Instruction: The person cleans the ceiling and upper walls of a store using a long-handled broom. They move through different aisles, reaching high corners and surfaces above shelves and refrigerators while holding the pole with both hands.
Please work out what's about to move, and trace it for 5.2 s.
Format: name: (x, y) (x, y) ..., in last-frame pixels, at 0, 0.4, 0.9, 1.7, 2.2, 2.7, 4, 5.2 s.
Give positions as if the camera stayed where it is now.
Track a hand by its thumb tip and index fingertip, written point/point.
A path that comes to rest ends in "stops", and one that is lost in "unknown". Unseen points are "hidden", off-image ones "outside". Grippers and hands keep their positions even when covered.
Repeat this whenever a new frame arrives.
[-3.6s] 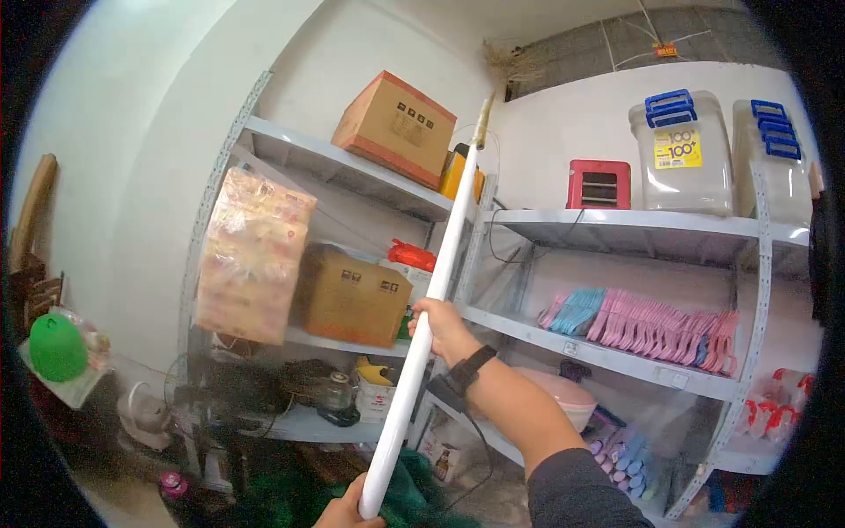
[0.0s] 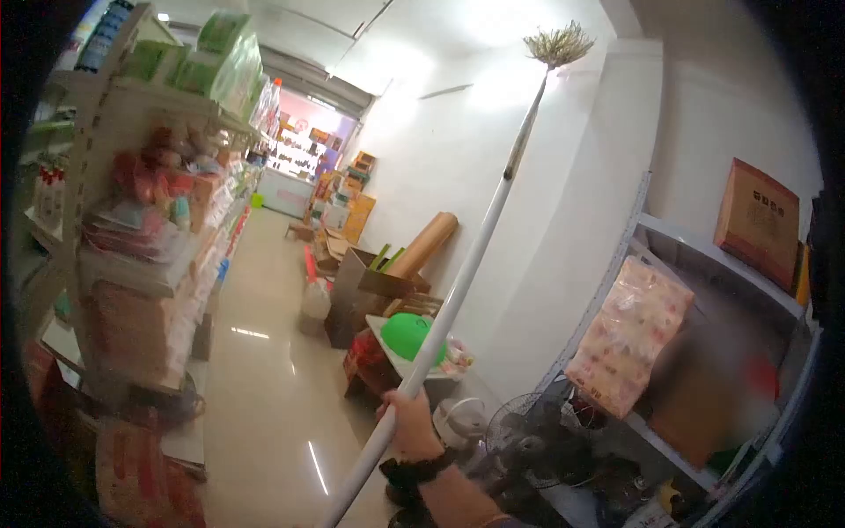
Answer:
long white-handled broom: (483, 240) (455, 265) (518, 204) (471, 171) (454, 164) (428, 157) (382, 150) (364, 151)
left hand: outside (376, 451)/(373, 445) (455, 379)/(451, 377) (422, 267)/(421, 270) (423, 230)/(428, 228) (404, 206)/(411, 204) (366, 177)/(369, 174) (351, 173)/(355, 172)
right hand: (386, 396)/(398, 387) (429, 305)/(433, 304) (494, 255)/(496, 257) (470, 193)/(474, 195) (458, 179)/(468, 177) (442, 166)/(445, 167) (384, 156)/(391, 155) (363, 164)/(372, 159)

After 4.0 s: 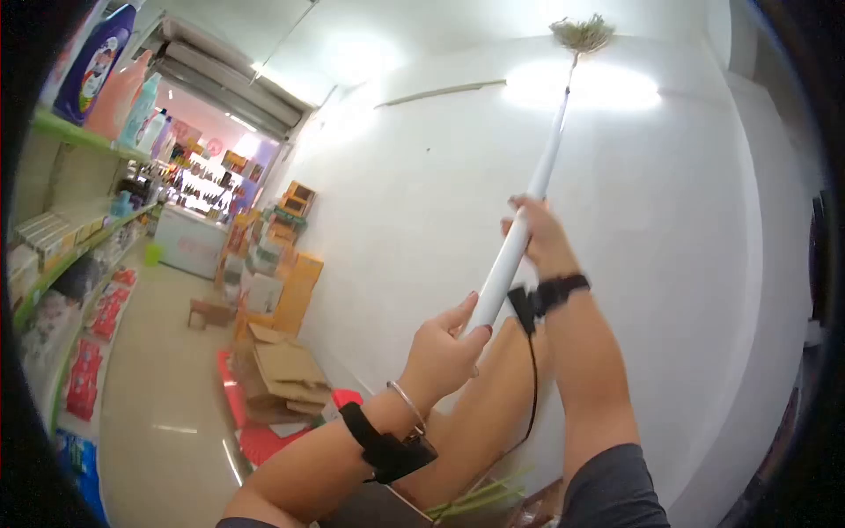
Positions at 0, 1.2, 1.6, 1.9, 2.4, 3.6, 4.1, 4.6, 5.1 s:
long white-handled broom: (543, 174) (347, 174) (316, 178) (304, 176) (288, 167) (246, 158) (245, 161) (244, 179) (239, 178)
left hand: (488, 331)/(472, 299) (312, 244)/(321, 238) (177, 319)/(176, 314) (125, 357)/(123, 361) (213, 246)/(217, 244) (228, 194)/(237, 188) (230, 190)/(238, 185) (238, 197)/(243, 195) (233, 196)/(237, 193)
right hand: (514, 203)/(528, 197) (341, 211)/(364, 197) (311, 195)/(316, 193) (297, 197)/(303, 194) (280, 189)/(294, 179) (247, 176)/(258, 168) (247, 175)/(256, 169) (247, 182)/(248, 184) (242, 181)/(242, 183)

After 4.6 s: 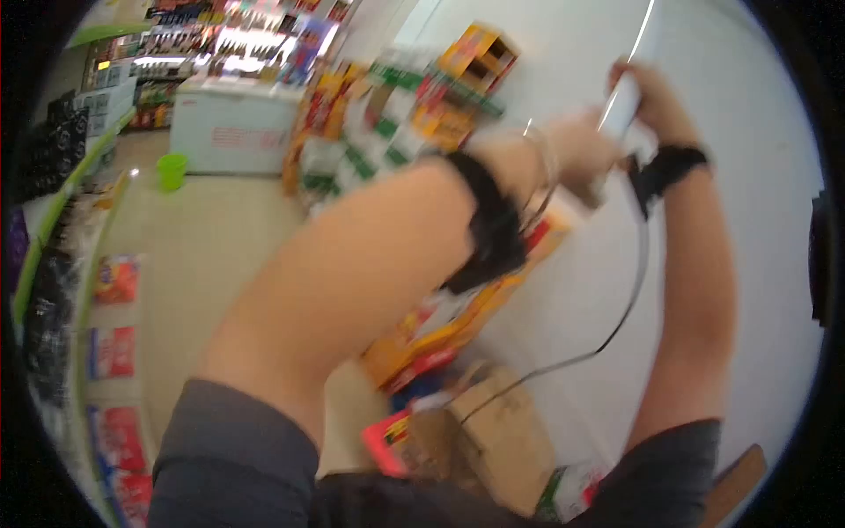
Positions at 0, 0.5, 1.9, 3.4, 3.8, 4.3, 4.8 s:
long white-handled broom: (634, 55) (469, 5) outside (294, 4) (289, 8) (300, 17) (298, 30)
left hand: (627, 179)/(616, 151) (443, 78)/(452, 64) (290, 48)/(303, 40) (271, 39)/(280, 34) (267, 43)/(275, 37) (267, 66)/(275, 63) (260, 82)/(268, 79)
right hand: (620, 71)/(616, 82) (467, 19)/(467, 25) (344, 8)/(353, 7) (306, 11)/(310, 11) (301, 17)/(304, 17) (300, 36)/(308, 35) (282, 59)/(293, 56)

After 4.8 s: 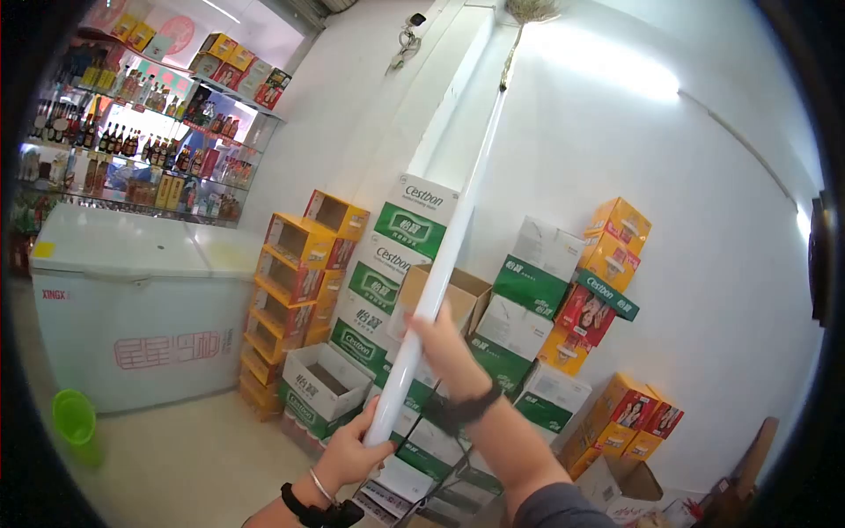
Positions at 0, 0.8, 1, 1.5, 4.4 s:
long white-handled broom: (466, 205) (594, 220) (589, 208) (395, 162) (707, 397)
left hand: (395, 448)/(378, 402) (508, 490)/(499, 450) (491, 499)/(487, 452) (270, 485)/(276, 448) outside
right hand: (410, 319)/(425, 295) (567, 527)/(560, 517) outside/(564, 523) (442, 475)/(436, 454) (666, 422)/(665, 423)

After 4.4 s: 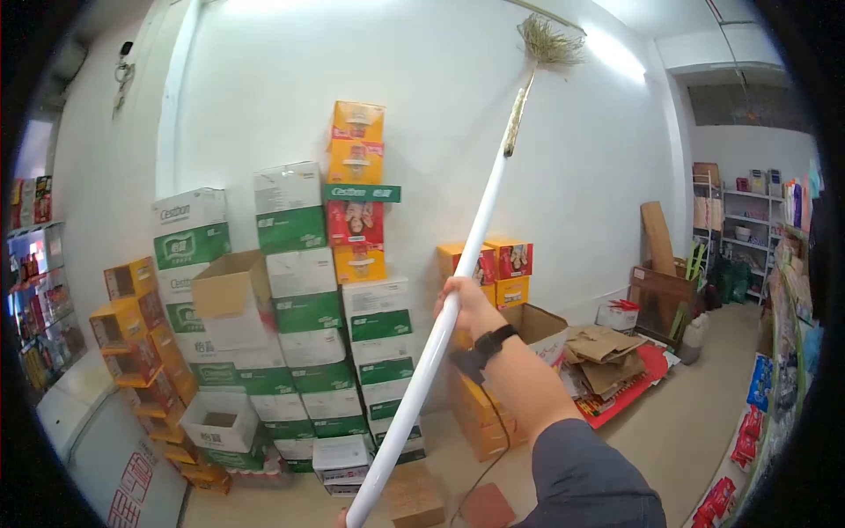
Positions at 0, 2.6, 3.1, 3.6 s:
long white-handled broom: (475, 240) (35, 324) hidden hidden

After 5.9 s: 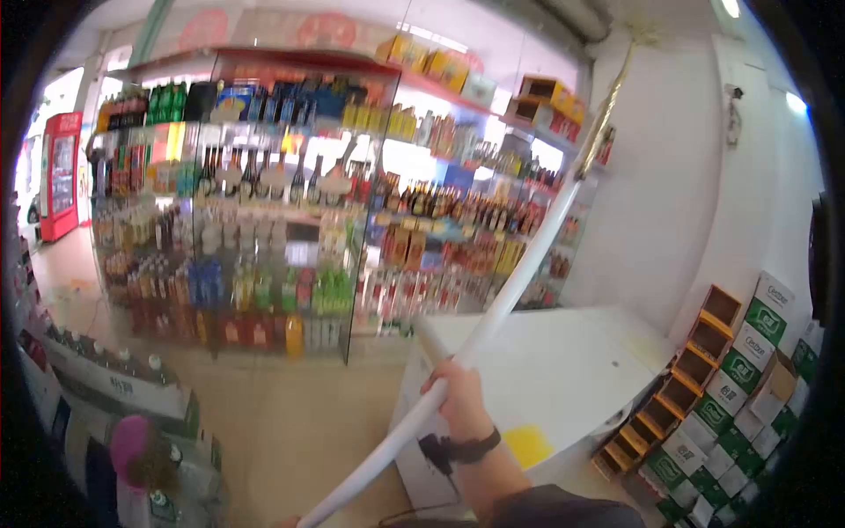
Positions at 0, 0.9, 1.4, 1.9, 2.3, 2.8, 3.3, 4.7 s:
long white-handled broom: (527, 268) (437, 213) (467, 187) (489, 168) (502, 156) (530, 145) (535, 152) (544, 191)
left hand: (316, 526)/(306, 515) (296, 384)/(296, 382) unknown
right hand: (436, 364)/(440, 363) (379, 251)/(378, 253) unknown

